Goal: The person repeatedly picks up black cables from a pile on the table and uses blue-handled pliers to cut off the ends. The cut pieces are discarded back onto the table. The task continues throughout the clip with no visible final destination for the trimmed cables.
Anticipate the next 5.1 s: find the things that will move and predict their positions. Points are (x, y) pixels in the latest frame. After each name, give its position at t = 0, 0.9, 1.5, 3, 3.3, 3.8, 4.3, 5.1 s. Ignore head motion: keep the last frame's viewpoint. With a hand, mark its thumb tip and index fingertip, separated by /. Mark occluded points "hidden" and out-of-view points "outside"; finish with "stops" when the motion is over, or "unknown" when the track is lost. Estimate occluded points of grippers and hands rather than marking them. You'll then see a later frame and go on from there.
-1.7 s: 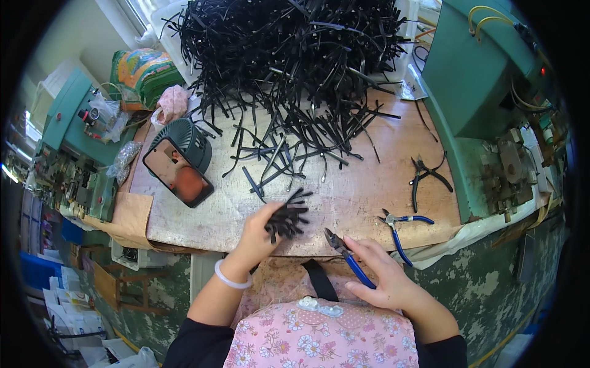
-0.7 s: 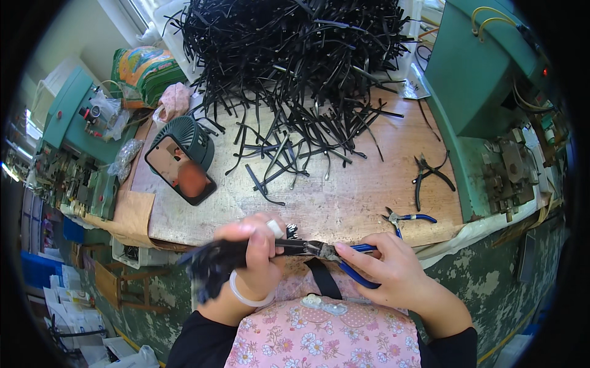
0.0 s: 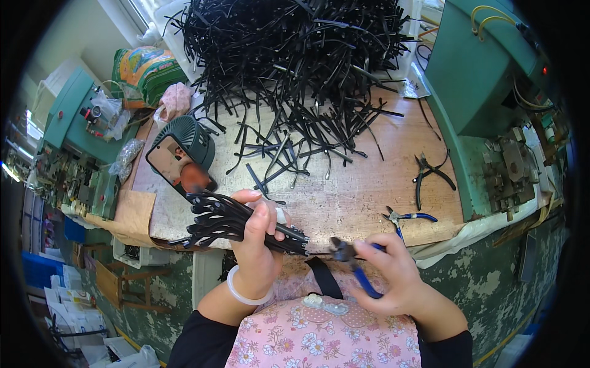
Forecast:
large blue-handled cutting pliers: (355, 259) (347, 259) (339, 259) (351, 247) (351, 256) (369, 241) (369, 234) (327, 259)
thick bundle of black plastic strips: (243, 224) (302, 185) (272, 205) (236, 209) (300, 181) (283, 147) (262, 186) (256, 204)
left hand: (260, 210)/(254, 195) (299, 191)/(301, 176) (270, 182)/(282, 217) (237, 186)/(250, 201) (294, 179)/(297, 174) (271, 155)/(271, 143) (279, 185)/(277, 182) (277, 202)/(276, 189)
right hand: (351, 287)/(342, 247) (352, 285)/(344, 247) (356, 279)/(336, 251) (354, 276)/(346, 234) (353, 284)/(348, 242) (364, 272)/(367, 226) (366, 272)/(370, 223) (346, 282)/(325, 251)

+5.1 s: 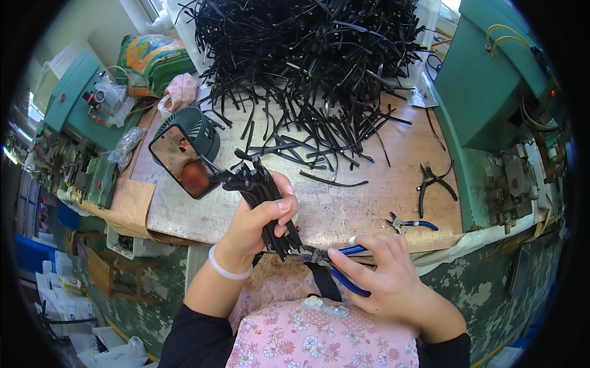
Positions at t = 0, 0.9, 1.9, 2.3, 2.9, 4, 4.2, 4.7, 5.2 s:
large blue-handled cutting pliers: (332, 261) (345, 260) (358, 260) (361, 255) (347, 257) (357, 257) (351, 260) (342, 265) (347, 264)
thick bundle of black plastic strips: (265, 202) (250, 247) (323, 188) (329, 188) (283, 204) (262, 227) (252, 247) hidden hidden
left hand: (287, 202)/(286, 189) (263, 230)/(253, 225) (309, 190)/(318, 181) (318, 190)/(325, 179) (293, 197)/(299, 217) (274, 218)/(293, 226) (282, 249)/(287, 246) (257, 211)/(269, 182) (309, 191)/(309, 182)
right hand: (349, 285)/(331, 254) (359, 287)/(341, 253) (361, 289)/(355, 248) (359, 286)/(362, 238) (360, 281)/(345, 247) (367, 290)/(368, 244) (360, 287)/(350, 249) (351, 293)/(341, 255) (352, 291)/(345, 252)

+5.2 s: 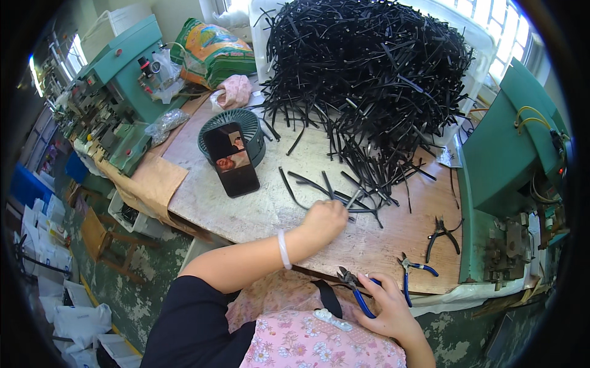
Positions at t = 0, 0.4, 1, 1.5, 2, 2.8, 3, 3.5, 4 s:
large blue-handled cutting pliers: (358, 288) (385, 283) (363, 281) (368, 280) (366, 281) (362, 278) (364, 278) (365, 282) (382, 278)
small bunch of black plastic strips: (351, 201) (359, 216) (334, 213) (301, 245) (310, 231) (320, 237) (320, 238) (298, 241) hidden
left hand: (335, 218)/(338, 210) (350, 226)/(353, 217) (346, 210)/(330, 243) (311, 236)/(319, 262) (322, 218)/(324, 252) (331, 229)/(333, 257) (332, 229)/(341, 255) (304, 232)/(319, 257) (346, 216)/(354, 211)
right hand: (356, 313)/(360, 277) (370, 312)/(385, 270) (364, 309)/(365, 274) (369, 307)/(367, 274) (364, 310)/(369, 272) (357, 302)/(364, 266) (361, 300)/(368, 266) (363, 307)/(369, 271) (378, 304)/(389, 264)

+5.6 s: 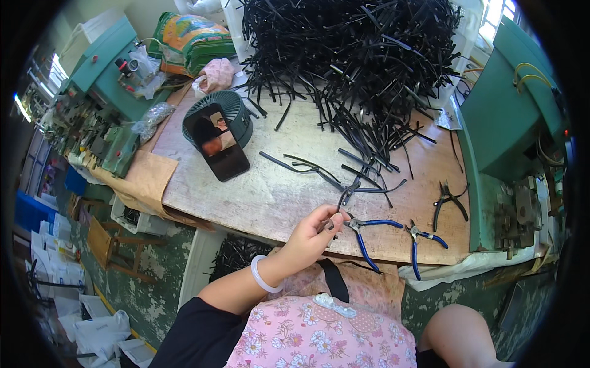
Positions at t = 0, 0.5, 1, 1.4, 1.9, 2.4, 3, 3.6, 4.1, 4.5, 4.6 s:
large blue-handled cutting pliers: (364, 231) (364, 231) (364, 231) (361, 230) (377, 246) (359, 260) (362, 255) (391, 263) (375, 249) (366, 258) (369, 257)
small bunch of black plastic strips: (337, 212) (339, 219) (318, 214) (303, 197) (305, 191) (314, 194) (295, 208) (373, 194) (330, 183) (328, 186) (319, 192)
left hand: (341, 218)/(347, 220) (344, 224)/(349, 226) (330, 206)/(338, 222) (315, 191)/(319, 220) (321, 184)/(311, 218) (325, 188)/(314, 224) (306, 193)/(314, 227) (363, 193)/(367, 189) (344, 174)/(338, 205) (340, 176)/(325, 210) (330, 184)/(322, 217)

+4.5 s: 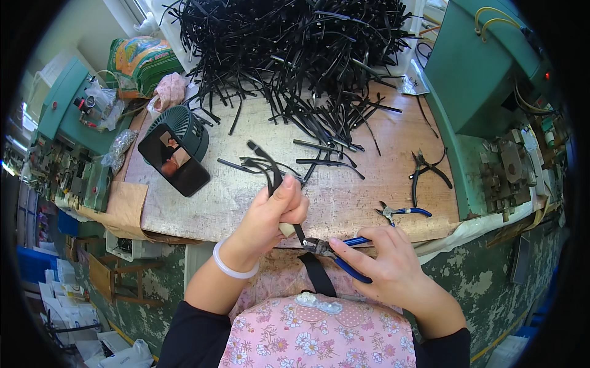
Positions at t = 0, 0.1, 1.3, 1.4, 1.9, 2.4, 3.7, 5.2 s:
large blue-handled cutting pliers: (336, 252) (340, 250) (339, 250) (340, 254) (344, 242) (338, 249) stops
small bunch of black plastic strips: (275, 185) (265, 194) (323, 172) (333, 168) (269, 186) (261, 203) (325, 159) (238, 227)
left hand: (284, 173)/(279, 210) (272, 184)/(276, 219) (312, 174)/(316, 164) (320, 168)/(324, 161) (284, 174)/(283, 209) (279, 195)/(276, 228) (314, 163)/(319, 152) (256, 212)/(269, 234)
right hand: (353, 274)/(333, 244) (355, 275)/(335, 243) (344, 278)/(337, 238) (343, 281)/(337, 242) (348, 270)/(341, 233) (351, 276)/(333, 242) (342, 278)/(335, 240) (347, 277)/(332, 242)

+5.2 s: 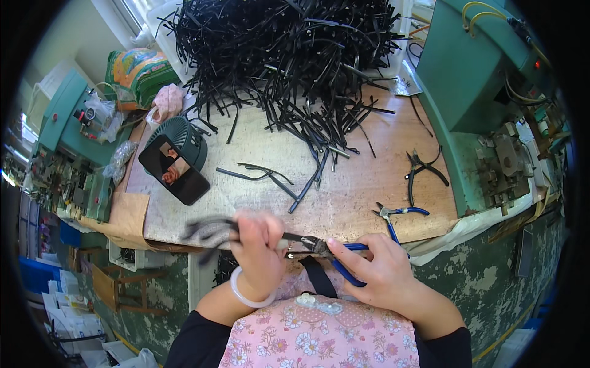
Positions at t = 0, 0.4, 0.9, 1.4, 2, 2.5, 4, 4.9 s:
large blue-handled cutting pliers: (335, 253) (336, 255) (338, 249) (334, 250) (336, 250) (340, 246) (353, 242) (333, 255)
small bunch of black plastic strips: (236, 232) (251, 204) (277, 172) (311, 163) (274, 194) (249, 219) (296, 192) (272, 198)
left hand: (253, 217)/(266, 238) (252, 187)/(269, 219) (286, 168)/(289, 150) (301, 165)/(312, 153) (262, 165)/(280, 208) (223, 220)/(270, 232) (309, 190)/(311, 190) (274, 179)/(281, 219)
right hand: (346, 278)/(329, 244) (344, 284)/(329, 246) (343, 275)/(332, 240) (342, 275)/(331, 240) (349, 275)/(334, 239) (353, 277)/(335, 240) (351, 272)/(349, 227) (347, 278)/(329, 247)

